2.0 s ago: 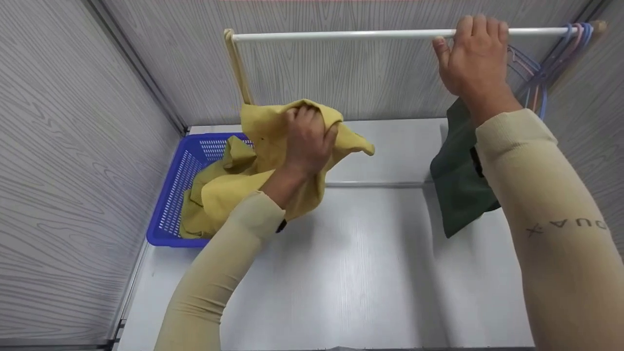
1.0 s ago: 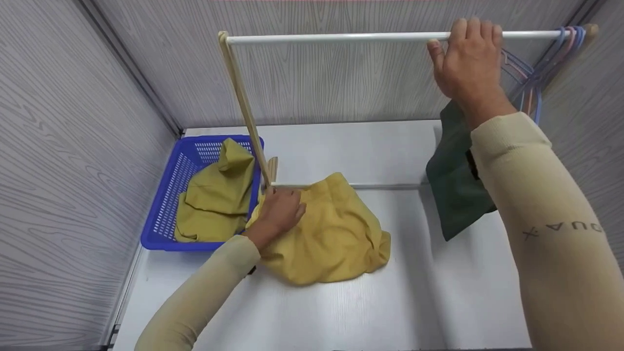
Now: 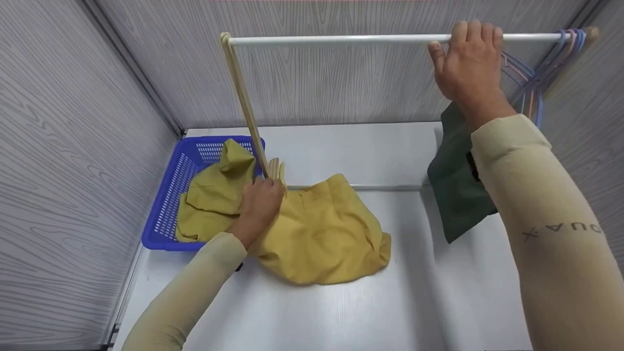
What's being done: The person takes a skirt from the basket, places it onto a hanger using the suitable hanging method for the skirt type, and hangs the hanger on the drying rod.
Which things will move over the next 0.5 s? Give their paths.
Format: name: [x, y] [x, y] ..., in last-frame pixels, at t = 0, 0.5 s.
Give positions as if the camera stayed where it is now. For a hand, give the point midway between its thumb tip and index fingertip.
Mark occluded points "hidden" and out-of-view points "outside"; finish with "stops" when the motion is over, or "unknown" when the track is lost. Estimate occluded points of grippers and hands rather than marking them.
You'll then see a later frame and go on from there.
mustard yellow skirt: [322, 232] [334, 217]
left hand: [274, 184] [331, 152]

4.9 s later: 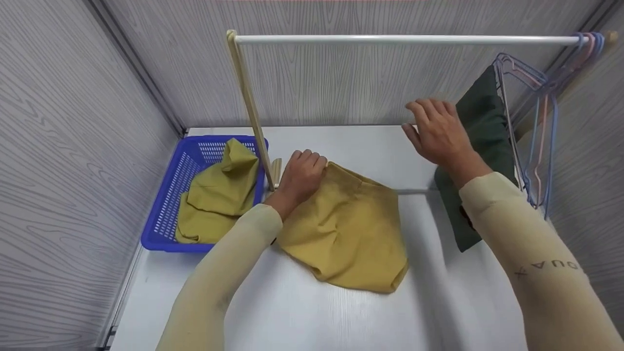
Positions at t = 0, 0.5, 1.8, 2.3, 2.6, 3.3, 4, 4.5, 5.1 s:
mustard yellow skirt: [344, 229] [344, 228] [343, 224] [338, 224] [337, 221] [334, 216] [336, 216] [337, 214] [333, 219]
left hand: [319, 159] [326, 157] [325, 148] [315, 143] [307, 141] [298, 138] [300, 138] [306, 135] [325, 138]
right hand: [403, 111] [365, 142] [347, 169] [349, 174] [354, 177] [370, 179] [389, 188] [398, 190] [411, 199]

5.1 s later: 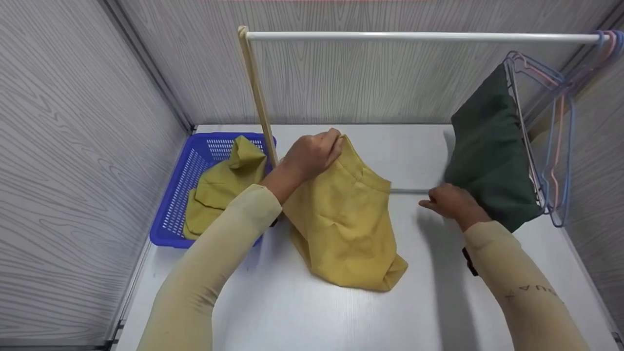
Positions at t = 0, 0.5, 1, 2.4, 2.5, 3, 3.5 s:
mustard yellow skirt: [341, 217] [344, 221] [346, 221] [363, 213] [365, 212] [376, 206] [375, 206]
left hand: [334, 136] [348, 142] [350, 146] [319, 173] [316, 174] [304, 183] [288, 180]
right hand: [420, 198] [373, 158] [359, 142] [408, 127] [414, 125] [441, 124] [448, 130]

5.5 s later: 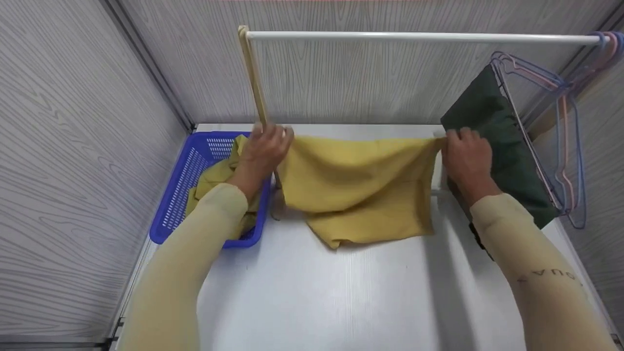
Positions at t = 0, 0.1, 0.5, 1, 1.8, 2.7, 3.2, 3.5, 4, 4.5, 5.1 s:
mustard yellow skirt: hidden [358, 179] [360, 184] [361, 185] [363, 184] [352, 166] [355, 205] [356, 205] [359, 205] [355, 205] [352, 204]

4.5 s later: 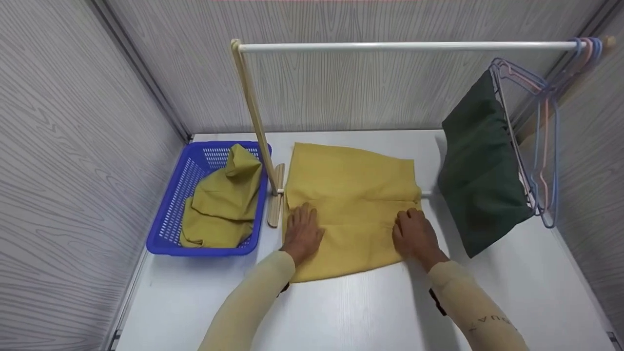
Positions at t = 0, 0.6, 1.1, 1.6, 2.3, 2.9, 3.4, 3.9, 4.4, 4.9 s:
pink wire hanger: [547, 108] [547, 108] [547, 108] [547, 108] [547, 108] [547, 108] [547, 108] [548, 84] [547, 85] [569, 79]
left hand: [311, 212] [310, 216] [263, 187] [257, 191] [258, 190] [259, 191] [260, 192] [261, 195] stops
right hand: [392, 221] [387, 223] [388, 222] [389, 208] [431, 127] [548, 85] [537, 106] [536, 100] [527, 104] [525, 92]

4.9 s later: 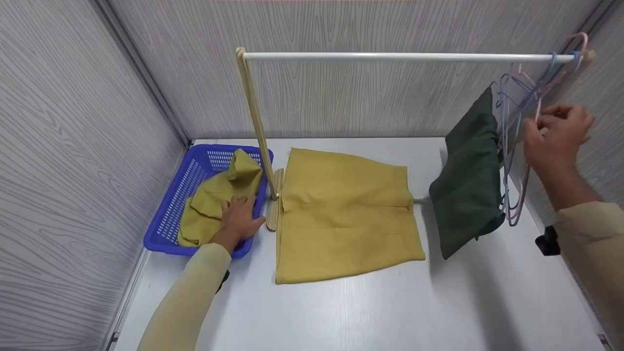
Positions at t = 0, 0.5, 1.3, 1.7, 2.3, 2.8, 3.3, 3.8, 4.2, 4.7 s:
pink wire hanger: [537, 113] [514, 120] [430, 160] [390, 177] [341, 199] [349, 199] [385, 196] [401, 195] [402, 198] [410, 206]
left hand: [256, 201] [256, 201] [256, 200] [257, 201] [257, 201] [256, 197] [286, 194] [323, 215] [359, 236] [376, 256]
right hand: [527, 117] [505, 122] [408, 162] [362, 184] [326, 213] [348, 209] [385, 200] [400, 199] [404, 202] [414, 221]

